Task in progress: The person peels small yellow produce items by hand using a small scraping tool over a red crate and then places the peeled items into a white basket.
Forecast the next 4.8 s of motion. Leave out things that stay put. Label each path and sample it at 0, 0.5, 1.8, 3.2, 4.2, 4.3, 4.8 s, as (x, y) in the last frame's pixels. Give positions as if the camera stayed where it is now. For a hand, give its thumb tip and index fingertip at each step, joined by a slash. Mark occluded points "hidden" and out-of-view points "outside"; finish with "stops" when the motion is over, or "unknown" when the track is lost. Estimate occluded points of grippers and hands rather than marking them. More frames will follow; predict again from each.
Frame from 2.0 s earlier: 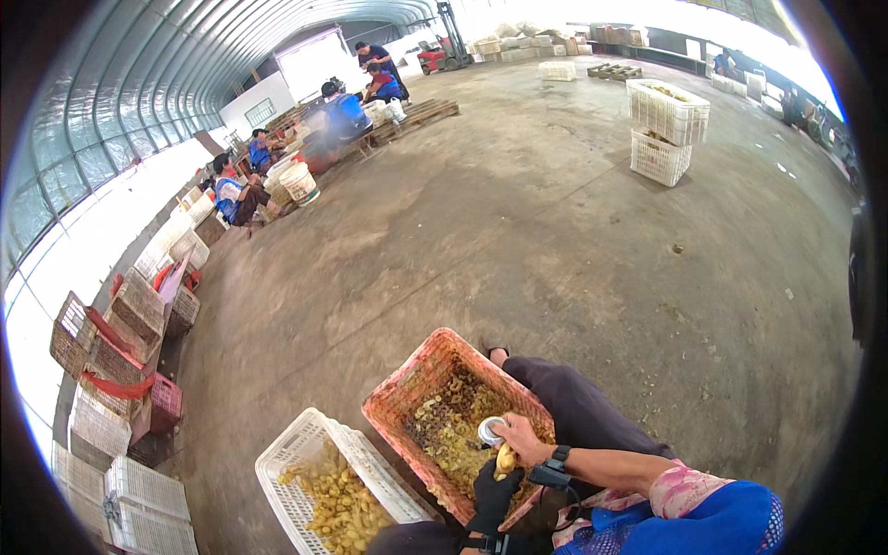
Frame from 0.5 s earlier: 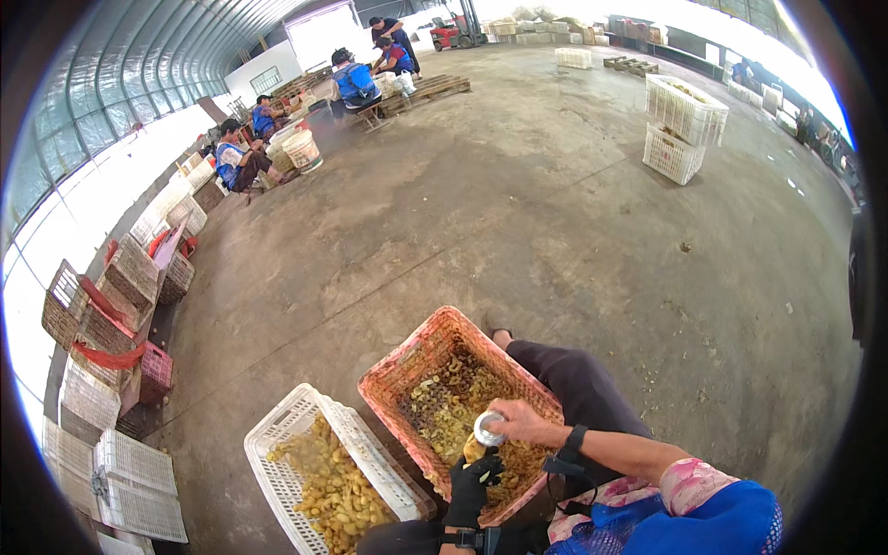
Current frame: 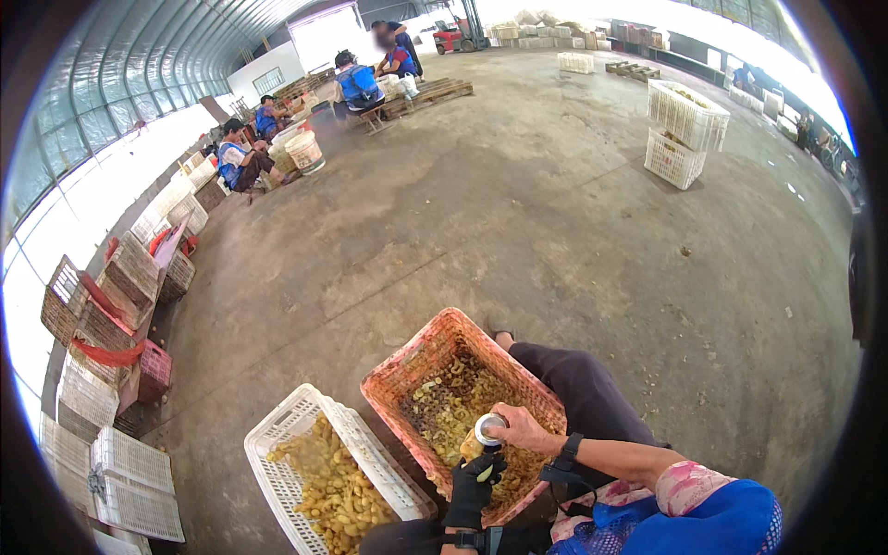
yellow ginger root: (476, 455) (478, 462) (469, 443) (462, 443) (463, 447) (463, 449) (460, 441)
round metal scraper: (491, 430) (510, 428) (491, 410) (469, 427) (471, 423) (468, 427) (475, 411)
left hand: (492, 454)/(498, 447) (493, 465)/(503, 454) (484, 451)/(486, 442) (481, 447)/(484, 439) (452, 438)/(469, 432) (451, 439)/(469, 433) (449, 438)/(462, 431)
right hand: (493, 423)/(497, 412) (515, 419)/(520, 413) (490, 406)/(494, 400) (469, 424)/(472, 417) (472, 419)/(476, 413) (470, 423)/(474, 416) (477, 407)/(480, 403)

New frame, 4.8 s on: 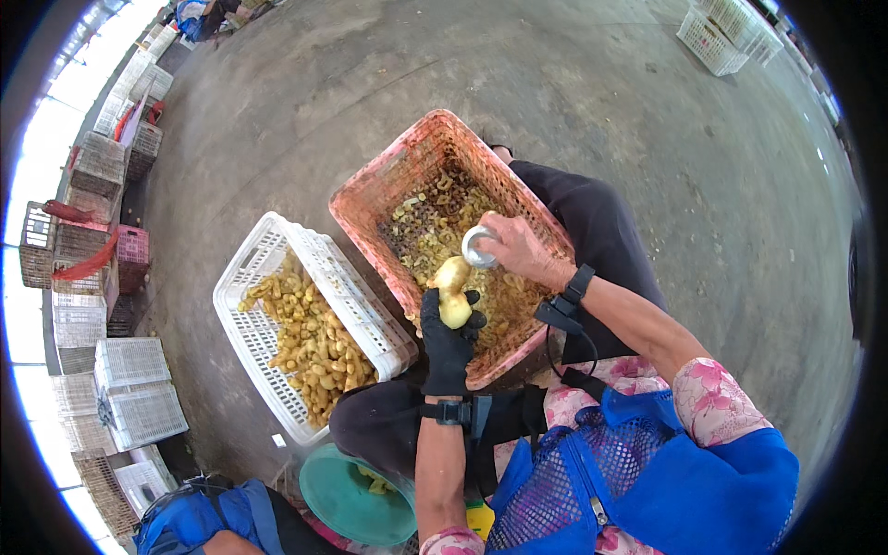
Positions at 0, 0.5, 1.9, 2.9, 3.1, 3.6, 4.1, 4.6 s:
yellow ginger root: (452, 293) (474, 320) (477, 303) (499, 344) (511, 353) (594, 362) (580, 355) (524, 362)
round metal scraper: (480, 247) (483, 281) (498, 242) (528, 311) (542, 318) (598, 285) (569, 295) (491, 308)
left hand: (436, 288)/(456, 277) (457, 301)/(484, 295) (468, 300)/(484, 287) (488, 322)/(509, 311) (503, 331)/(522, 320) (616, 367)/(602, 339) (610, 374)/(596, 341) (567, 377)/(549, 340)
right hand: (483, 239)/(487, 233) (490, 271)/(492, 255) (507, 233)/(512, 229) (535, 299)/(544, 282) (551, 307)/(557, 291) (610, 265)/(605, 279) (582, 272)/(579, 285) (500, 285)/(503, 288)

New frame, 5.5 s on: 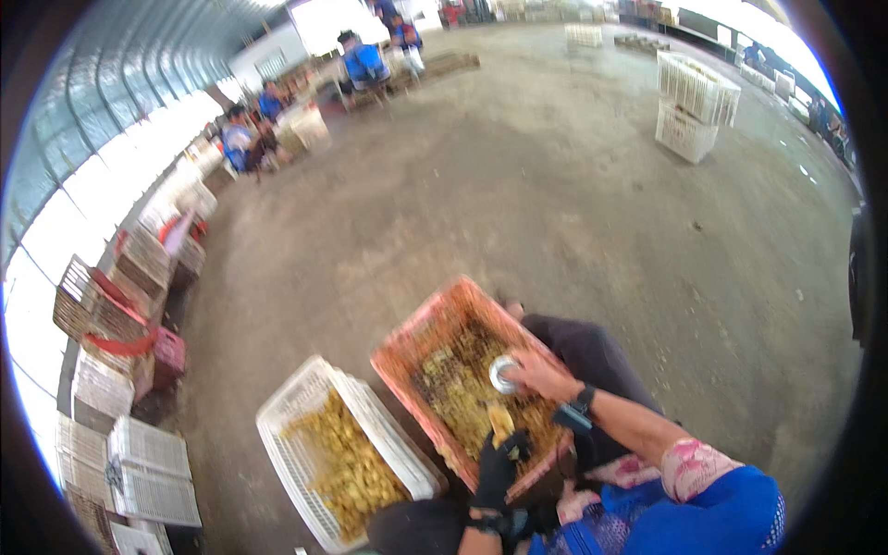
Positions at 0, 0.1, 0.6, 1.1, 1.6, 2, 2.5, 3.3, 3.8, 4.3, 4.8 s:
yellow ginger root: (501, 425) (492, 408) (475, 425) (475, 430) (481, 427) (477, 431) (512, 435) (499, 438) (487, 421) (484, 409) (475, 415)
round metal scraper: (505, 375) (497, 360) (475, 407) (471, 412) (481, 405) (475, 411) (512, 409) (499, 408) (500, 367) (496, 364) (479, 389)
left hand: (527, 429)/(521, 418) (520, 417)/(513, 403) (494, 425)/(490, 413) (496, 426)/(487, 419) (504, 429)/(486, 418) (499, 433)/(482, 423) (538, 443)/(516, 430) (510, 436)/(513, 429) (487, 429)/(494, 424) (499, 420)/(497, 414) (490, 424)/(485, 416)
right hand: (508, 364)/(510, 363) (501, 352)/(503, 351) (477, 399)/(475, 389) (473, 405)/(474, 402) (479, 399)/(483, 393) (474, 405)/(478, 398) (516, 400)/(519, 395) (511, 385)/(511, 381) (494, 372)/(497, 367) (495, 364)/(496, 359) (479, 387)/(482, 378)

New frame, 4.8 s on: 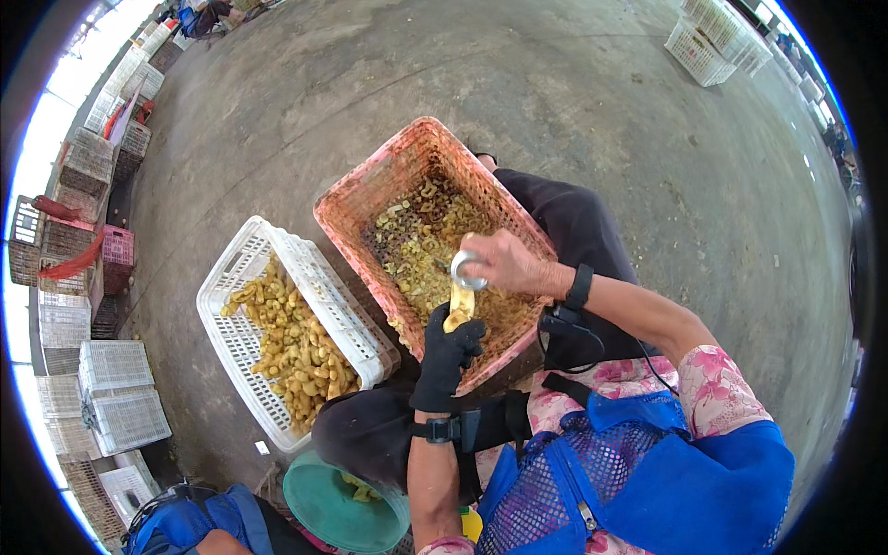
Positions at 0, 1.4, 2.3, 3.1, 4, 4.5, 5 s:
yellow ginger root: (459, 305) (460, 300) (457, 287) (455, 292) (449, 306) (451, 291) (451, 287)
round metal scraper: (469, 271) (488, 235) (485, 234) (467, 252) (460, 284) (465, 258) (475, 283)
left hand: (480, 321)/(472, 307) (487, 319)/(453, 288) (467, 298)/(471, 278) (454, 304)/(463, 280) (473, 307)/(465, 289) (474, 309)/(460, 280) (482, 305)/(450, 263)
right hand: (469, 268)/(474, 255) (484, 229)/(492, 223) (486, 223)/(490, 218) (468, 241)/(471, 237) (461, 282)/(458, 266) (464, 255)/(468, 243) (474, 272)/(476, 272)

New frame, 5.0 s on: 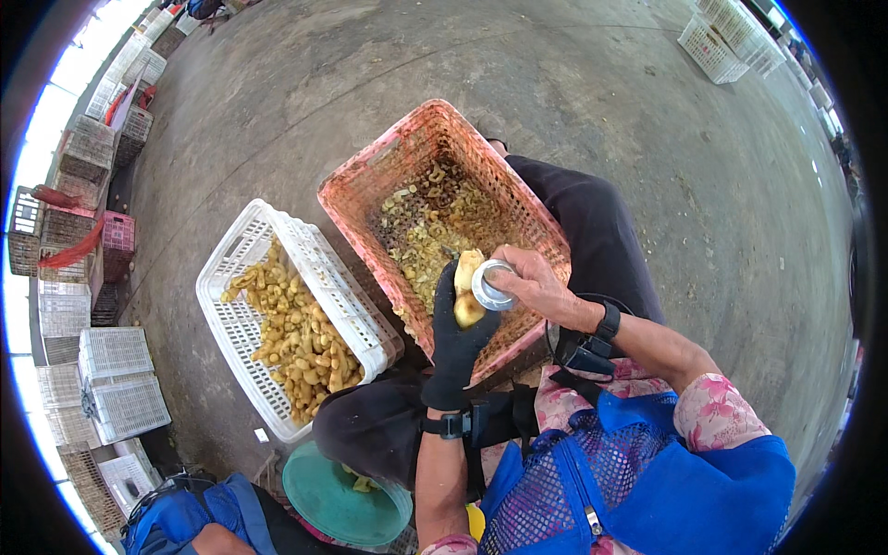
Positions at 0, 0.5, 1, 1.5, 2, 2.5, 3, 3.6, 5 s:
yellow ginger root: (468, 287) (465, 285) (455, 305) (488, 304) (450, 304) (467, 307) (474, 325) (481, 328) (458, 300)
round metal scraper: (495, 284) (490, 289) (477, 317) (509, 315) (508, 302) (479, 289) (474, 295) (473, 302) (467, 289)
left hand: (501, 308)/(466, 261) (474, 295)/(464, 265) (453, 290)/(453, 277) (500, 291)/(492, 275) (428, 283)/(447, 269) (444, 288)/(463, 274) (445, 293)/(467, 285) (456, 294)/(472, 288) (436, 291)/(449, 276)
right hand: (495, 273)/(495, 272) (486, 274)/(484, 280) (470, 299)/(477, 303) (502, 306)/(510, 316) (502, 300)/(505, 296) (482, 290)/(482, 271) (480, 296)/(479, 281) (486, 307)/(477, 292) (474, 289)/(471, 271)

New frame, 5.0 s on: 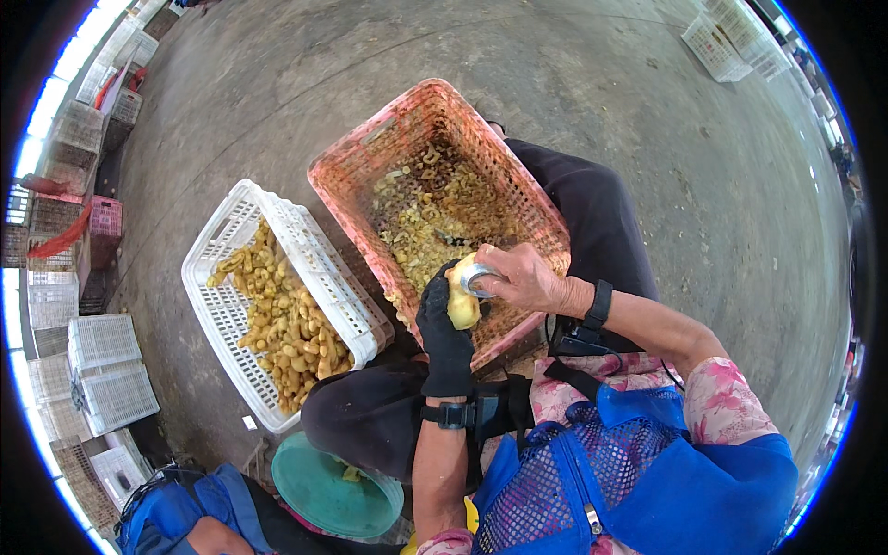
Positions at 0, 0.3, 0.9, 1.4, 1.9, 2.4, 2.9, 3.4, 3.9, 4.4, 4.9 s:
yellow ginger root: (465, 291) (469, 296) (443, 288) (448, 284) (453, 281) (461, 282) (443, 283) (490, 264) (527, 279) (499, 315) (479, 311)
round metal scraper: (479, 280) (482, 282) (470, 277) (477, 265) (498, 291) (498, 294) (511, 336) (504, 275) (504, 222) (499, 249) (480, 273)
left hand: (440, 282)/(454, 265) (451, 283)/(460, 267) (457, 290)/(447, 261) (457, 284)/(446, 257) (473, 278)/(458, 258) (475, 272)/(469, 248) (426, 272)/(434, 250) (507, 275)/(480, 243) (543, 289)/(522, 254) (493, 295)/(500, 271) (454, 277)/(477, 270)
right hand: (486, 281)/(484, 261) (489, 286)/(484, 266) (475, 280)/(477, 265) (482, 269)/(482, 249) (498, 279)/(498, 267) (493, 281)/(492, 281) (506, 317)/(513, 320) (505, 247)/(487, 250) (513, 204)/(514, 219) (503, 231)/(503, 228) (479, 264)/(486, 257)

